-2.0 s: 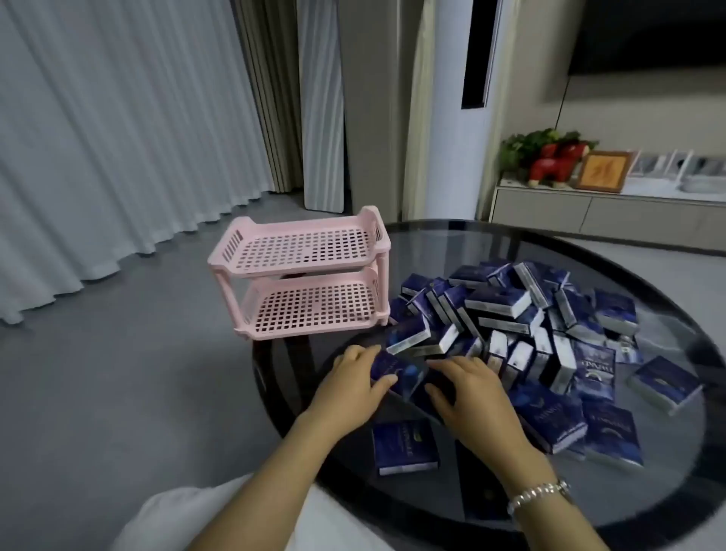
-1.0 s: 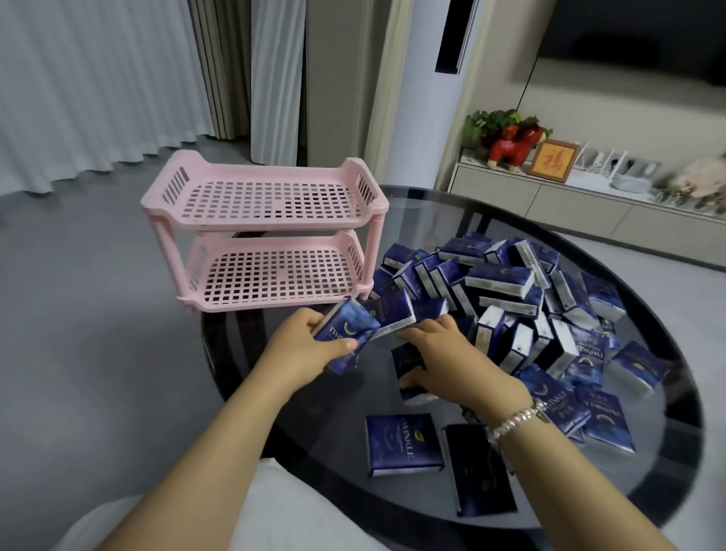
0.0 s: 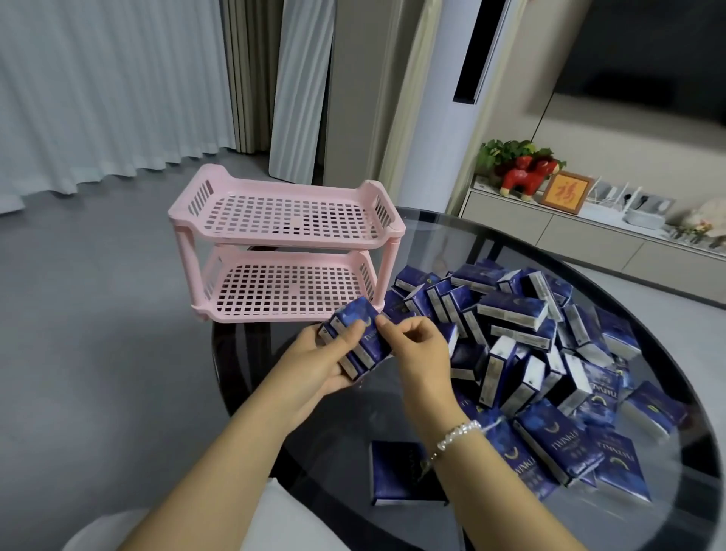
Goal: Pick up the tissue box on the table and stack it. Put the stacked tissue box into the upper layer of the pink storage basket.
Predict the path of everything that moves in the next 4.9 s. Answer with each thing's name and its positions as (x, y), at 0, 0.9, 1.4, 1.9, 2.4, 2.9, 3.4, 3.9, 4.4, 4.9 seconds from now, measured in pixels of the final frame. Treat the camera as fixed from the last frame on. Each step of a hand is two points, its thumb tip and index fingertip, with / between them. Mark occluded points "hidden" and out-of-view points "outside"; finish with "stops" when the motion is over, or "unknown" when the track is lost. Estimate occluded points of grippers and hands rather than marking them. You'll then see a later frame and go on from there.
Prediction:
blue tissue pack: (346, 347) (316, 342) (325, 335) (350, 337) (352, 335) (380, 207) (360, 171) (358, 178) (359, 176) (361, 170)
blue tissue pack: (361, 333) (330, 336) (339, 333) (354, 348) (354, 348) (378, 226) (359, 185) (358, 192) (358, 190) (360, 184)
blue tissue pack: hidden (387, 353) (362, 329) (358, 363) (357, 362) (379, 246) (360, 198) stops
left hand: (363, 324)/(361, 317) (323, 330)/(322, 323) (336, 327)/(334, 314) (349, 376)/(340, 315) (357, 366)/(342, 309) (378, 244)/(364, 191) (353, 201)/(349, 161) (354, 198)/(353, 153) (361, 190)/(348, 146) (363, 180)/(349, 142)
right hand: (376, 318)/(394, 334) (382, 345)/(389, 324) (365, 324)/(349, 321) (366, 369)/(362, 309) (366, 360)/(359, 308) (396, 231)/(387, 182) (368, 186)/(368, 154) (370, 189)/(364, 160) (368, 192)/(367, 152) (378, 184)/(377, 153)

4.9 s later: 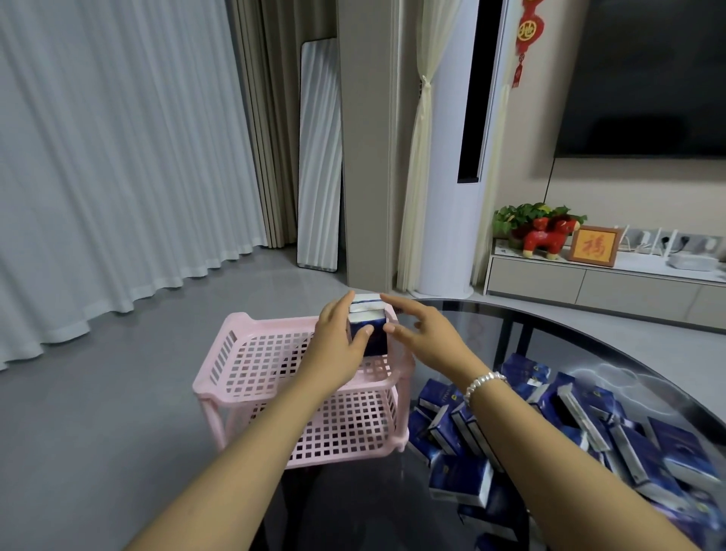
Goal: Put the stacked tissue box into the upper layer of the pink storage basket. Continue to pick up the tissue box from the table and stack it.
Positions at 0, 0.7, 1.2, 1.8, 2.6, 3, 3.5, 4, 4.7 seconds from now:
blue tissue pack: outside outside outside outside (465, 539) (440, 518) (429, 517) (430, 524) (406, 524)
blue tissue pack: outside outside outside outside (483, 532) (452, 511) (441, 509) (443, 516) (412, 513)
blue tissue pack: hidden (529, 492) (529, 492) (529, 492) (529, 492) (527, 514) (502, 486) (479, 483) (415, 485)
left hand: (368, 322)/(351, 285) outside outside outside (481, 526)/(471, 507) (444, 504)/(443, 490) (434, 505)/(428, 485) (437, 513)/(428, 492) (412, 505)/(410, 495)
right hand: (383, 322)/(379, 291) outside outside outside (508, 541)/(509, 545) (544, 519)/(506, 470) (522, 497)/(530, 472) (504, 494)/(505, 514) (496, 491)/(487, 481)

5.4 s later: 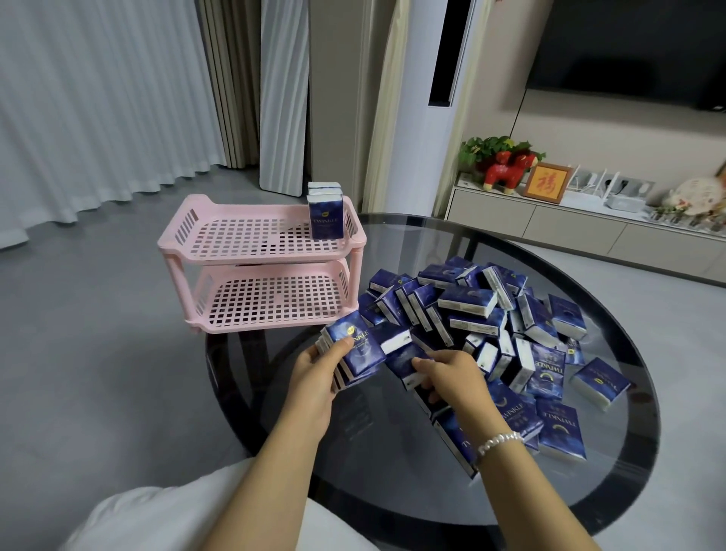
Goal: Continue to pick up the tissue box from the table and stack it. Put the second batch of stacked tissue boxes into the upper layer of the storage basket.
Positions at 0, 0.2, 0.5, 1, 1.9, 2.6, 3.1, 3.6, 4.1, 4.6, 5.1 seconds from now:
blue tissue pack: (344, 357) (345, 365) (355, 373) (327, 376) (334, 362) (331, 261) (320, 190) (324, 189) (327, 195) stops
blue tissue pack: (349, 351) (352, 359) (365, 367) (336, 374) (340, 377) (336, 275) (322, 200) stops
blue tissue pack: (356, 343) (359, 352) (375, 360) (344, 368) (345, 390) (340, 290) (324, 214) (328, 214) (330, 214) (328, 212) (327, 209)
blue tissue pack: (408, 364) (418, 364) (396, 350) (357, 367) (352, 415) (345, 311) (326, 227) stops
left hand: (352, 339)/(350, 332) (355, 348)/(351, 341) (370, 356)/(361, 350) (362, 381)/(345, 350) (352, 427)/(306, 347) (343, 316)/(330, 247) (322, 227)/(316, 184) (331, 235)/(316, 179) (333, 238)/(325, 186) (332, 198)/(316, 181) (331, 229)/(337, 214)
right hand: (415, 357)/(418, 363) (425, 370)/(419, 370) (406, 368)/(394, 356) (370, 380)/(363, 342) (358, 423)/(345, 340) (349, 307)/(344, 242) (328, 218)/(329, 177) (335, 228)/(330, 176) (329, 217)/(327, 186) (332, 214)/(331, 185) (370, 233)/(366, 217)

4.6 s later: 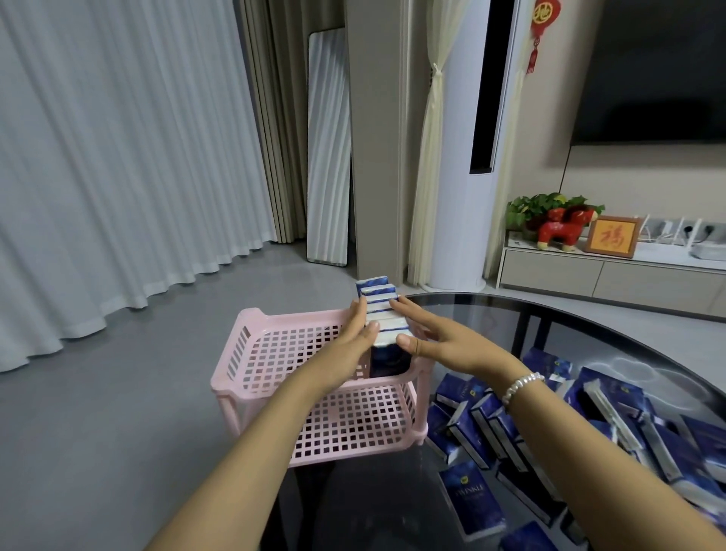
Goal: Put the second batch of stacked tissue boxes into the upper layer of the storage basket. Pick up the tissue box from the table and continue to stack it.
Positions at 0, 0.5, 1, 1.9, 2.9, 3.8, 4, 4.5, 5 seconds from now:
blue tissue pack: (472, 499) (472, 499) (471, 501) (468, 485) (469, 518) (436, 506) (436, 506) (416, 496) (428, 504)
blue tissue pack: (575, 440) (575, 440) (575, 440) (567, 432) (502, 499) (447, 495) (446, 495) (430, 484) (439, 488)
blue tissue pack: (528, 540) (528, 540) (528, 540) (528, 540) (528, 540) outside outside (499, 483) (456, 472)
left hand: (394, 320)/(372, 293) (397, 363)/(401, 341) (449, 487)/(442, 466) (463, 491)/(460, 470) (467, 502)/(462, 475) (438, 497)/(425, 483) (437, 497)/(422, 483) (423, 491)/(409, 476) (447, 499)/(423, 477)
right hand: (395, 340)/(388, 297) (442, 362)/(434, 338) (490, 495)/(480, 464) (580, 427)/(614, 404) (525, 499)/(508, 442) outside/(495, 526) outside/(497, 519) (502, 477)/(511, 479) (463, 479)/(469, 486)

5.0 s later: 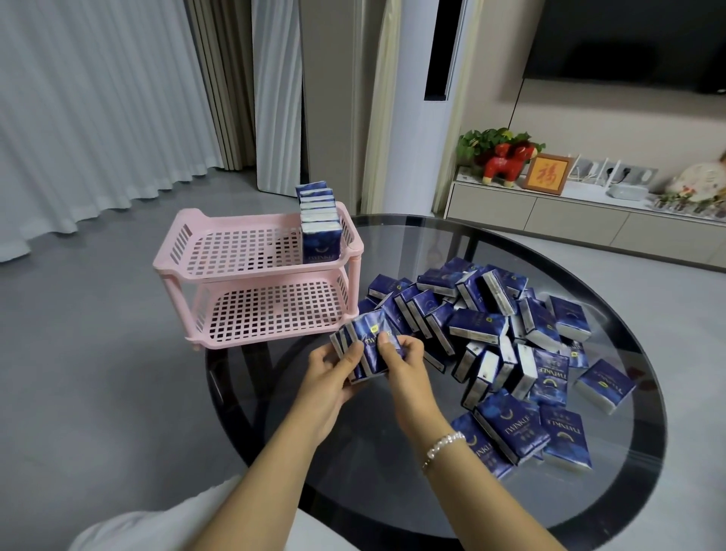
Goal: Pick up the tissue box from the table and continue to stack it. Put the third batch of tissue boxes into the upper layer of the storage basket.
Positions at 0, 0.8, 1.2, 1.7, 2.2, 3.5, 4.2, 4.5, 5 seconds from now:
blue tissue pack: (349, 353) (344, 360) (348, 359) (335, 324) (270, 200) (285, 199) stops
blue tissue pack: (362, 348) (348, 374) (352, 373) (339, 338) (274, 217) (287, 209) stops
blue tissue pack: (378, 340) (353, 393) (356, 392) (343, 359) (273, 236) (287, 220) stops
left hand: (363, 346)/(349, 340) (351, 404)/(322, 338) (357, 402)/(339, 340) (340, 354)/(334, 309) (273, 227)/(274, 190) (285, 219)/(282, 200) (311, 227)/(318, 212) (399, 325)/(408, 315) (453, 431)/(439, 413)
right hand: (378, 334)/(384, 342) (364, 389)/(354, 335) (367, 387)/(358, 340) (355, 344)/(348, 304) (284, 217)/(285, 173) (289, 199)/(281, 186) (346, 232)/(336, 215) (424, 341)/(411, 323) (487, 470)/(485, 429)

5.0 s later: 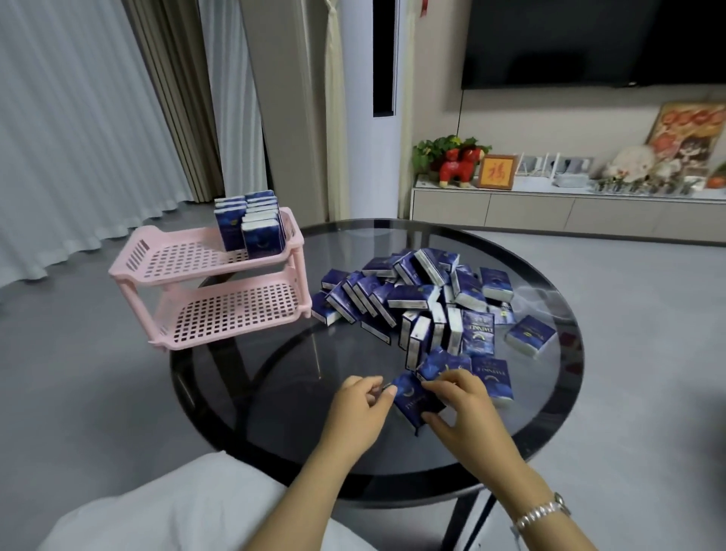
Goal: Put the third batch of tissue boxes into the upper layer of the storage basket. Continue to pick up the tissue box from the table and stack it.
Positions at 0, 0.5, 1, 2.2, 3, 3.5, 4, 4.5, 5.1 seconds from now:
blue tissue pack: (415, 399) (411, 392) (398, 383) (398, 383) (390, 387) (391, 390) (379, 379) (360, 376) (361, 379)
blue tissue pack: (446, 366) (446, 366) (439, 375) (411, 376) (403, 380) (404, 381) (385, 373) (371, 373) (373, 382)
blue tissue pack: (491, 378) (491, 378) (491, 378) (489, 374) (468, 372) (421, 370) (393, 366) (382, 367) (385, 384)
blue tissue pack: hidden hidden hidden (447, 380) (447, 380) (446, 377) (445, 375) (438, 385) (399, 394)
left hand: (392, 384)/(384, 374) (404, 386)/(397, 375) (389, 377)/(383, 364) (400, 368)/(391, 356) (393, 372)/(382, 361) (398, 372)/(388, 363) (383, 359)/(366, 351) (376, 359)/(348, 347) (387, 389)/(357, 351)
right hand: (421, 411)/(418, 377) (438, 397)/(430, 369) (437, 380)/(440, 366) (475, 373)/(494, 353) (469, 363)/(470, 354) (422, 363)/(424, 358) (443, 360)/(455, 348) (429, 383)/(441, 360) (395, 390)/(392, 352)

